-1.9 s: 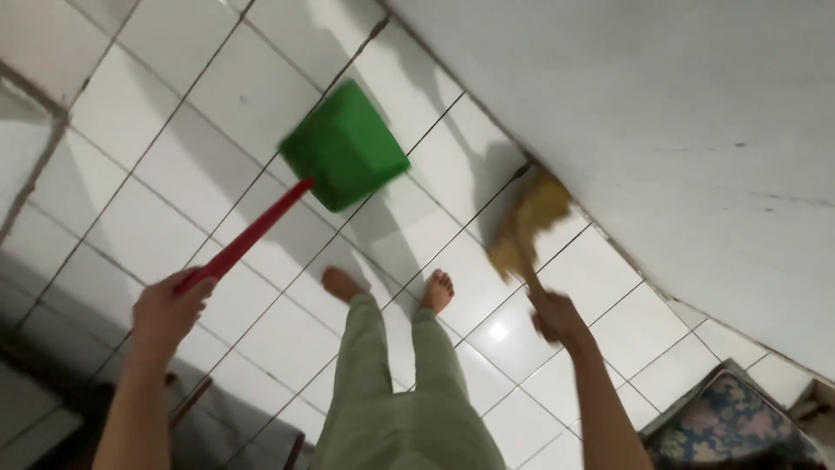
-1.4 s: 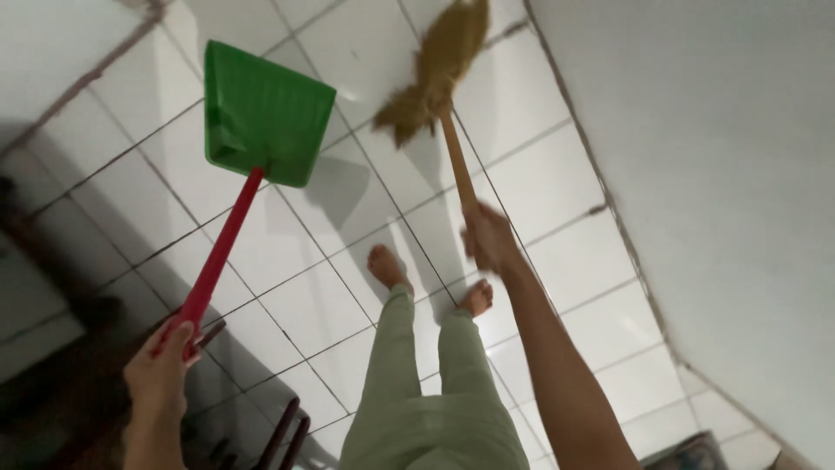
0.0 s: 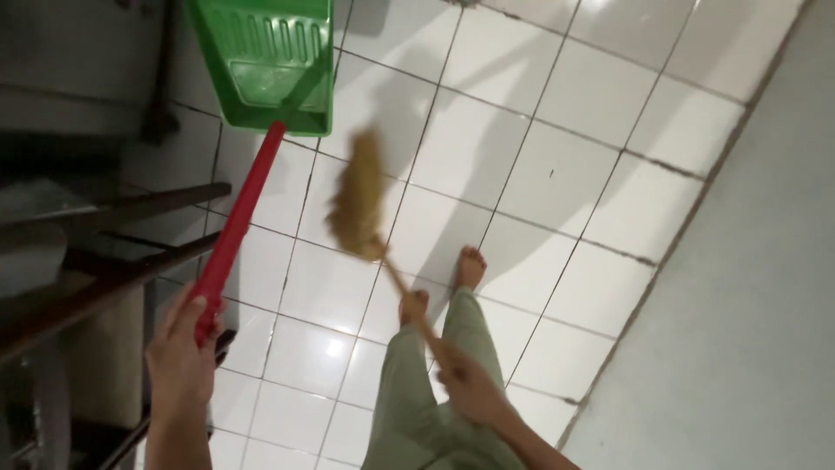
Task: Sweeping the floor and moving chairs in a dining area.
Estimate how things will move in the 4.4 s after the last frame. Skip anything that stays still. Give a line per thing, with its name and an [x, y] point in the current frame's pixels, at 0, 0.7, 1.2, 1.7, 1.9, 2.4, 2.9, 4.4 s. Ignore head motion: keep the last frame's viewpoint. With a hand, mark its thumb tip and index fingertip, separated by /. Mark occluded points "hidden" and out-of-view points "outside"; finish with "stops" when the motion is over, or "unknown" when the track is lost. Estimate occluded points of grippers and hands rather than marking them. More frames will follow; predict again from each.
straw broom with wooden handle: [376, 245] [539, 87] [209, 45] [481, 61] [517, 56] [628, 128] [779, 237] [814, 184]
green dustpan with red handle: [271, 91] [219, 78] [188, 17] [244, 52] [302, 63] [384, 55] [492, 72] [543, 73]
left hand: [201, 301]/[198, 284] [180, 254]/[181, 246] [89, 179]/[104, 178] [129, 148]/[130, 142] [177, 148]/[177, 141] [300, 149]/[284, 136] [451, 128]/[432, 116] [578, 20]/[553, 25]
right hand: [440, 373]/[439, 342] [544, 190]/[551, 190] [320, 181]/[334, 177] [483, 169]/[492, 174] [496, 218]/[513, 214] [596, 242]/[609, 228] [704, 404]/[714, 388] [717, 255]/[705, 267]

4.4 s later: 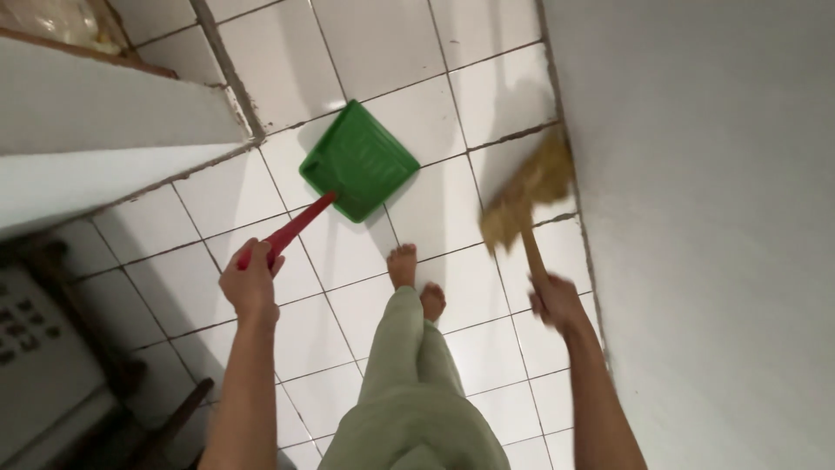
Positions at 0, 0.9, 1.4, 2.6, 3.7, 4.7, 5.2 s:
straw broom with wooden handle: [523, 219] [393, 276] [498, 153] [524, 154] [514, 162] stops
green dustpan with red handle: [350, 172] [311, 121] stops
wooden chair with beige seat: [170, 428] [170, 428] [170, 428] [170, 428] [170, 428] [230, 444] [287, 462]
left hand: [262, 243]/[259, 242] [219, 196]/[193, 202] [359, 317]/[362, 307] [445, 305]/[446, 297] outside outside outside
right hand: [531, 274]/[528, 289] [495, 364]/[487, 352] [543, 204]/[543, 207] [647, 162]/[648, 151] outside outside outside

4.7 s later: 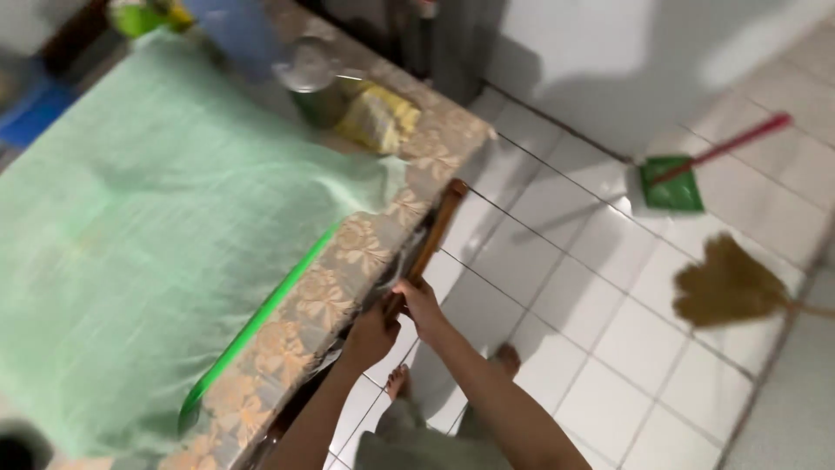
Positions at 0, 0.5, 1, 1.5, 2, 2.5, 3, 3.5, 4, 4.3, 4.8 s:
wooden chair with beige seat: [420, 261] [481, 314] [642, 416] [697, 467] outside outside outside stops
wooden chair with beige seat: [300, 405] [300, 405] [300, 405] [300, 405] [300, 405] [300, 405] [300, 405] [300, 405] [300, 405] [273, 437] [310, 441]
left hand: [393, 317]/[393, 291] [558, 425]/[548, 407] outside outside outside outside outside outside outside outside outside
right hand: [397, 286]/[395, 282] [541, 361]/[544, 361] outside outside outside outside outside outside outside outside outside

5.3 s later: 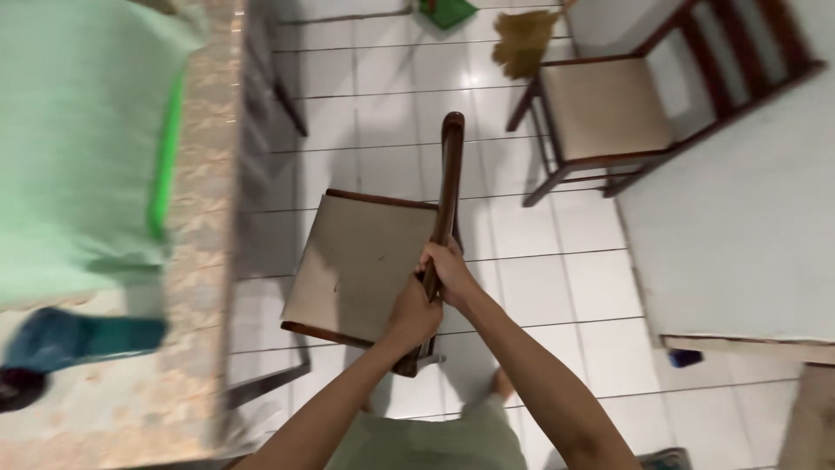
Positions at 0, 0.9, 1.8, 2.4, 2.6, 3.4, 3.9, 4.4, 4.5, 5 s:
wooden chair with beige seat: [385, 268] [614, 248] [649, 246] [604, 263] stops
left hand: [435, 298]/[424, 284] [779, 275]/[765, 272] [773, 230]/[771, 221] [619, 210]/[615, 200] [550, 200]/[550, 192] [484, 0]/outside outside outside outside outside
right hand: [424, 250]/[428, 249] [749, 217]/[733, 200] [813, 206]/outside [635, 190]/[627, 169] [583, 177]/[580, 159] outside outside outside outside outside

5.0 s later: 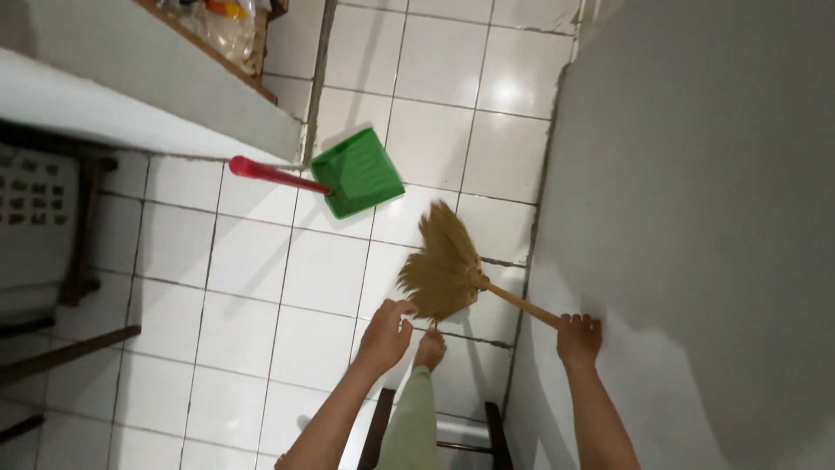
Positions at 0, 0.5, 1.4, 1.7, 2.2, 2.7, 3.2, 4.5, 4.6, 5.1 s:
straw broom with wooden handle: [480, 281] [439, 291] [120, 469] outside outside outside outside outside outside outside
left hand: [407, 322]/[412, 310] [357, 358]/[359, 342] outside outside outside outside outside outside outside outside
right hand: [567, 329]/[568, 324] [473, 359]/[483, 366] outside outside outside outside outside outside outside outside

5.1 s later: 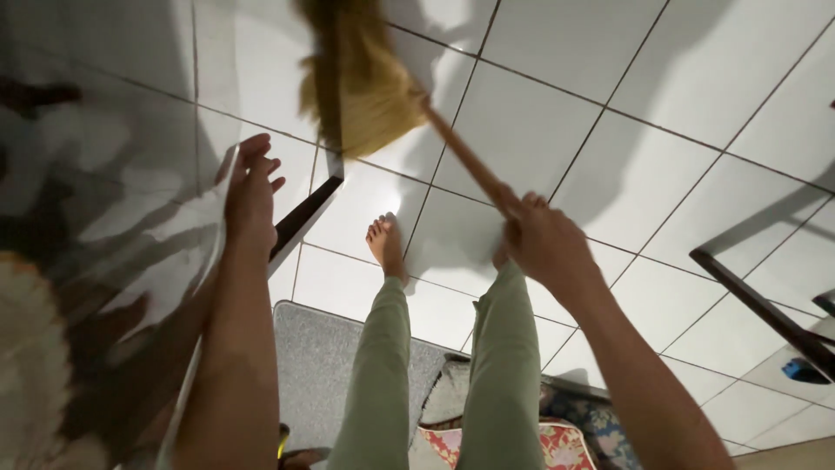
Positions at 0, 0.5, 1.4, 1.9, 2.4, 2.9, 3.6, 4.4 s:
straw broom with wooden handle: [417, 99] [400, 212] [423, 192] outside [430, 134] [361, 19] outside [105, 17]
left hand: [265, 157]/[268, 142] [301, 175]/[301, 157] [337, 185]/[339, 177] [327, 169]/[331, 155] [324, 151]/[324, 138] [284, 114]/[285, 102] [229, 90]/[227, 67] [130, 111]/[124, 96]
right hand: [512, 228]/[500, 189] [523, 331]/[510, 286] [513, 285]/[507, 243] [621, 193]/[624, 120] [530, 236]/[530, 196] [535, 226]/[524, 159] [434, 184]/[448, 144] [225, 156]/[217, 116]

